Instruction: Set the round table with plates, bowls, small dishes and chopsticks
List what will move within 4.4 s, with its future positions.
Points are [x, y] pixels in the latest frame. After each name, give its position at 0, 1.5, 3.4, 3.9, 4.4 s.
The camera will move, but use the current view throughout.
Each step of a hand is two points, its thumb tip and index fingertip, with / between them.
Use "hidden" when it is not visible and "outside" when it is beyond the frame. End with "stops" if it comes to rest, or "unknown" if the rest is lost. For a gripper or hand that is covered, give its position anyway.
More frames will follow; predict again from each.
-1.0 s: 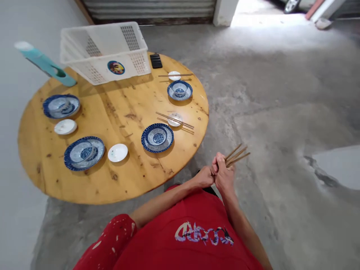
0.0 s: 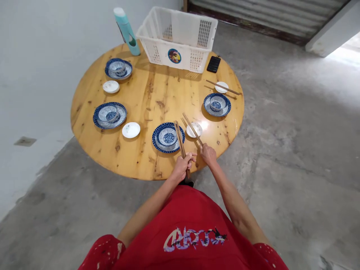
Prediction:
bundle of wooden chopsticks: [182, 147] [216, 141] [303, 89] [259, 84] [235, 93]
left hand: [194, 152]/[196, 155] [216, 152]/[212, 160] unknown
right hand: [201, 147]/[203, 149] [215, 158]/[217, 154] [292, 84]/[292, 95] [252, 80]/[257, 88] [246, 76]/[240, 79]

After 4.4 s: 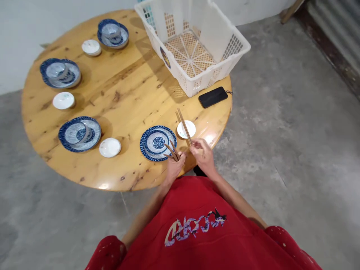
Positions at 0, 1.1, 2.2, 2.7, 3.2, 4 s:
bundle of wooden chopsticks: [174, 153] [187, 131] [218, 120] [218, 121] [211, 118] [192, 110]
left hand: [186, 150]/[186, 158] [202, 132]/[206, 139] unknown
right hand: [189, 149]/[190, 144] [205, 148]/[205, 153] [212, 119]/[211, 122] [208, 117]/[214, 125] [207, 117]/[209, 124] [189, 114]/[188, 123]

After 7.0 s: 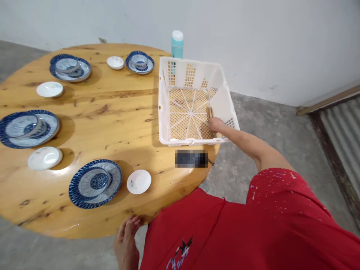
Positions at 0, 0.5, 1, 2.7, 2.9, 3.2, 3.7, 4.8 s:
right hand: [211, 128]/[211, 125] [211, 131]/[212, 132] [213, 129]/[213, 130] [197, 126]/[198, 121] [209, 124]/[211, 118] [210, 127]/[211, 124] unknown

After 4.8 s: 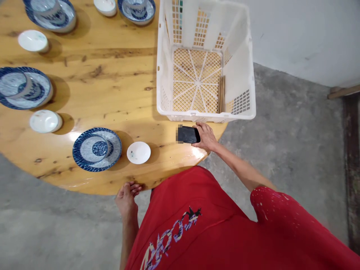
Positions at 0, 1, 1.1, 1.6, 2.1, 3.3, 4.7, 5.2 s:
black smartphone: [190, 134] [189, 135] [189, 136] [189, 135] [189, 135] [188, 134] [186, 137] [187, 142]
right hand: [193, 145]/[192, 127] [192, 144]/[193, 129] [192, 144]/[193, 129] [192, 145]/[193, 128] [192, 144]/[193, 128] [194, 142]/[193, 127] [193, 144]/[192, 128] [194, 150]/[196, 139]

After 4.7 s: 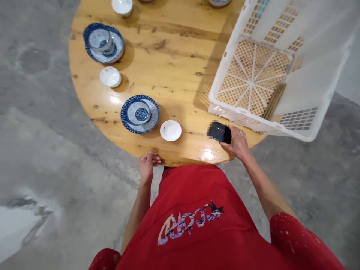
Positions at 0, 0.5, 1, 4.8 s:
black smartphone: [220, 133] [226, 136] [211, 138] [211, 138]
left hand: [153, 152]/[156, 155] [151, 151]/[155, 156] [121, 179]/[126, 180] unknown
right hand: [222, 143]/[227, 127] [222, 149]/[227, 139] [151, 179]/[148, 175] outside

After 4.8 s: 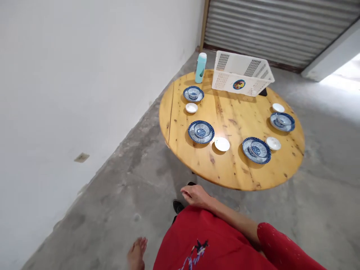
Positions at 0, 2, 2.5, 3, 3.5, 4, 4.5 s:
blue and white patterned bowl: [193, 93] hidden [202, 125] [202, 131] [202, 131] [199, 131] [193, 137]
blue and white patterned bowl: [201, 131] [201, 131] hidden hidden hidden [197, 131] [191, 137]
right hand: [184, 195]/[180, 194] [182, 129]/[183, 131] [205, 124]/[208, 129] [206, 135]/[210, 137] [205, 135]/[207, 138] [200, 136]/[200, 136] [195, 142]/[196, 141]

